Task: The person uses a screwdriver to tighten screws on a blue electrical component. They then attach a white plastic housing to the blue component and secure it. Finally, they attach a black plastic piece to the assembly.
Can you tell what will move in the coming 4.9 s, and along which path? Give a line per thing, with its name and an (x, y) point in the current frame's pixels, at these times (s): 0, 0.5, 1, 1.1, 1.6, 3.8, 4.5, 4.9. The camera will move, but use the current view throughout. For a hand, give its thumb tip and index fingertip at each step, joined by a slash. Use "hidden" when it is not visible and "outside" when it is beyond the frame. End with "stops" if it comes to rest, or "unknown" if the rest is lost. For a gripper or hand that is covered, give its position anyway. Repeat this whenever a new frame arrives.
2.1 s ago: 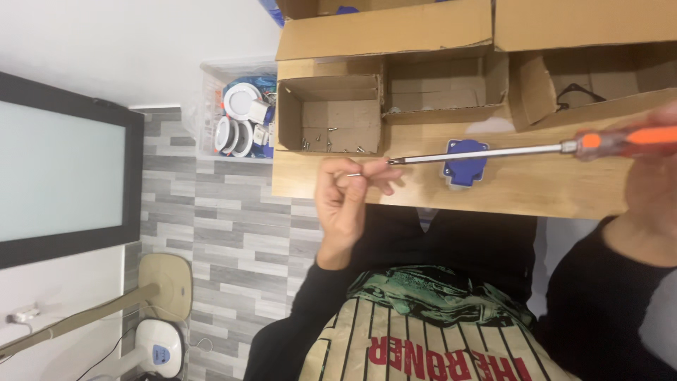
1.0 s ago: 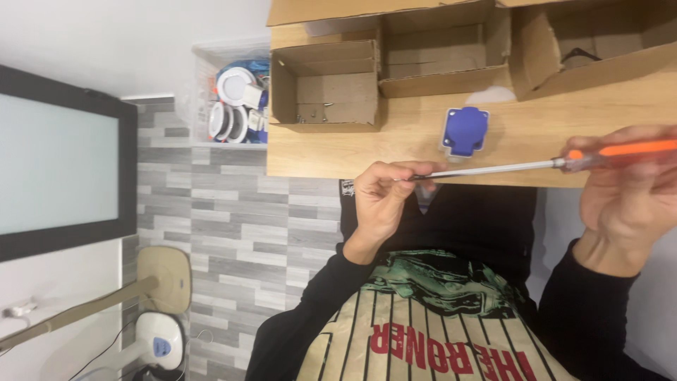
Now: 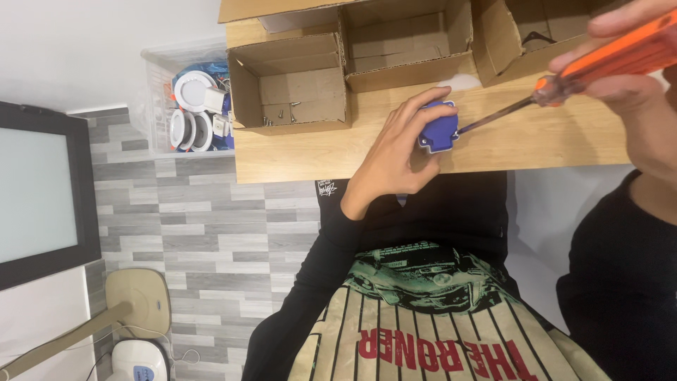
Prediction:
orange-handled screwdriver: (542, 95) (516, 94) (512, 100) (520, 96) (521, 92) (533, 133) (528, 129) (511, 112)
small silver screw: (456, 134) (459, 136) (460, 137) (460, 137) (460, 136) (497, 189) (501, 191) (486, 176)
white socket housing with blue lid: (438, 128) (439, 134) (439, 136) (440, 135) (440, 137) (443, 144) stops
left hand: (433, 158)/(454, 113) (444, 163)/(454, 116) (449, 162)/(453, 119) (449, 163)/(453, 119) (448, 164)/(453, 119) (456, 169)/(455, 122) stops
right hand: (587, 75)/(565, 52) (512, 81)/(542, 49) (507, 97)/outside (549, 82)/(538, 55) (506, 76)/(558, 81) (567, 108)/(505, 100) (586, 96)/(501, 91) (498, 90)/(519, 97)

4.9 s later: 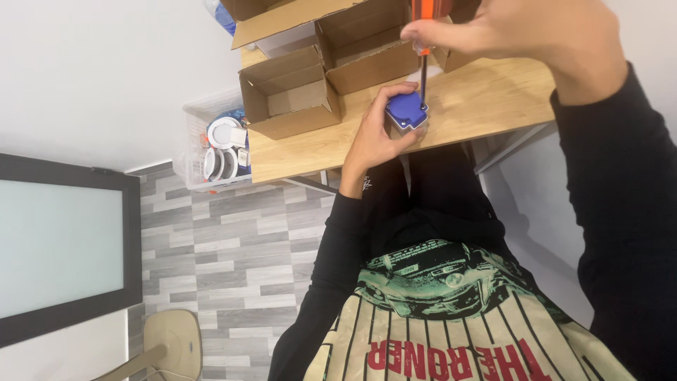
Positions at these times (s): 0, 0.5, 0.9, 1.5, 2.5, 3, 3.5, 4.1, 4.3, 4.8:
orange-handled screwdriver: (424, 49) (420, 56) (424, 61) (423, 54) hidden hidden outside outside outside outside
white socket housing with blue lid: (406, 111) (404, 111) (405, 113) (405, 114) outside outside outside outside outside outside
left hand: (422, 132)/(411, 91) (419, 131)/(410, 89) (421, 131)/(411, 91) (423, 134)/(412, 94) outside outside outside outside outside outside
right hand: (407, 32)/(429, 38) (427, 23)/(398, 34) (401, 45)/(422, 58) (411, 34)/(428, 47) unknown

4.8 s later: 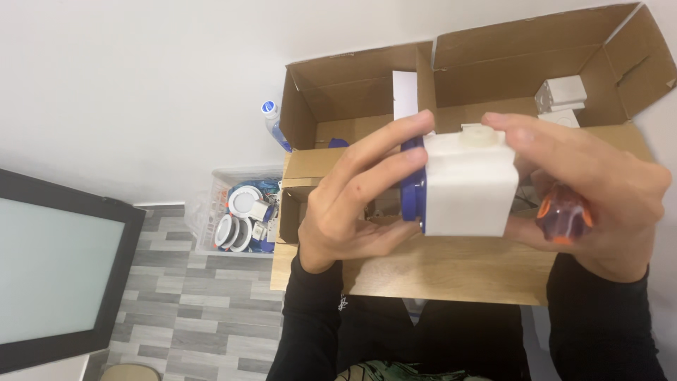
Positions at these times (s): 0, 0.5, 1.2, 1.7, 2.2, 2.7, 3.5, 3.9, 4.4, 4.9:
orange-handled screwdriver: (563, 214) (559, 249) (549, 254) (536, 242) (528, 227) (535, 231) (525, 222) stops
white socket housing with blue lid: (460, 184) (456, 200) (455, 204) (439, 202) (435, 195) (440, 201) (440, 192) stops
left hand: (432, 191)/(421, 154) (460, 203)/(446, 151) (462, 205)/(446, 151) (435, 199)/(424, 170) (420, 193)/(431, 185) (443, 193)/(441, 168) (446, 207)/(451, 169) (456, 216)/(450, 171) stops
right hand: (486, 207)/(513, 131) (464, 224)/(500, 188) (462, 232)/(505, 198) (479, 219)/(497, 192) (471, 240)/(484, 167) (478, 230)/(507, 167) (465, 213)/(487, 160) (466, 212)/(485, 161) (474, 207)/(486, 161) (478, 210)/(484, 164)

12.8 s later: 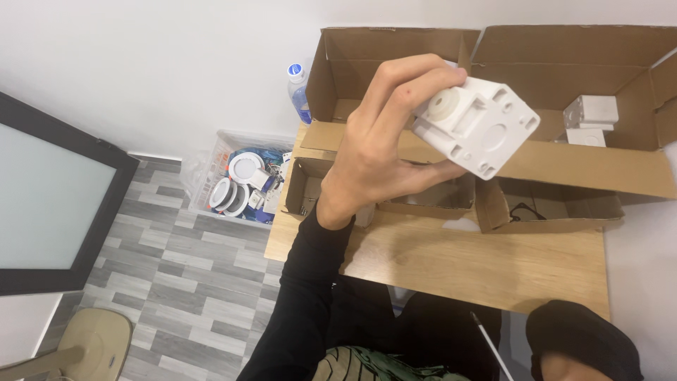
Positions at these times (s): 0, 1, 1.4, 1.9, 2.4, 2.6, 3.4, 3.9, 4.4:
orange-handled screwdriver: hidden hidden (429, 276) (462, 265) (476, 255) (483, 259) (486, 258) (491, 258) (479, 255)
white socket housing with blue lid: (473, 125) (278, 137) (222, 171) (255, 193) hidden hidden hidden hidden hidden
blue socket cover with black core: hidden (352, 123) (352, 123) (352, 123) (352, 123) (352, 123) (372, 101) (386, 85) (379, 229)
left hand: (484, 156)/(454, 74) (279, 160)/(265, 99) (214, 165)/(225, 165) (248, 182)/(247, 189) (228, 125)/(228, 118) (323, 104)/(321, 91) (382, 132)/(377, 133) (411, 97)/(394, 89) (390, 216)/(398, 216)
right hand: outside outside (397, 333)/(376, 320) (430, 284)/(420, 266) (434, 264)/(431, 252) (435, 267)/(435, 252) (438, 268)/(439, 252) (444, 268)/(447, 253) (519, 233)/(518, 225)

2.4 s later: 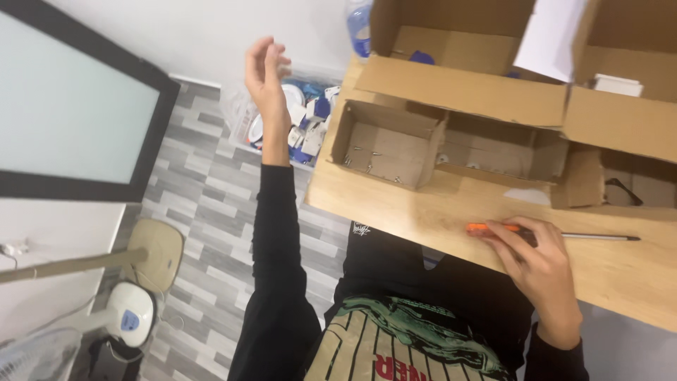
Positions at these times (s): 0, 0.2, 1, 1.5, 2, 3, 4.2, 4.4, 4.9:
orange-handled screwdriver: (545, 233) (552, 239) (556, 238) (562, 240) (549, 233) stops
blue socket cover with black core: (422, 58) (422, 58) (454, 30) (479, 8) (450, 203) (466, 239) (475, 241) (477, 240) (480, 232)
black plastic gasket frame: (622, 193) (622, 193) (622, 193) (622, 193) (622, 193) hidden outside (669, 198) (512, 242)
left hand: (276, 52)/(276, 44) (399, 33)/(400, 14) (459, 73)/(448, 74) (511, 28)/(489, 14) (476, 196)/(477, 190) (477, 252)/(461, 245) (479, 260)/(474, 238) (483, 261)/(476, 235) (475, 268)/(468, 240)
right hand: (492, 236)/(491, 224) (491, 239)/(496, 223) (495, 241)/(500, 225) (503, 243)/(510, 227) (620, 223)/(619, 212) (613, 187)/(606, 180) outside outside (514, 265)/(532, 253)

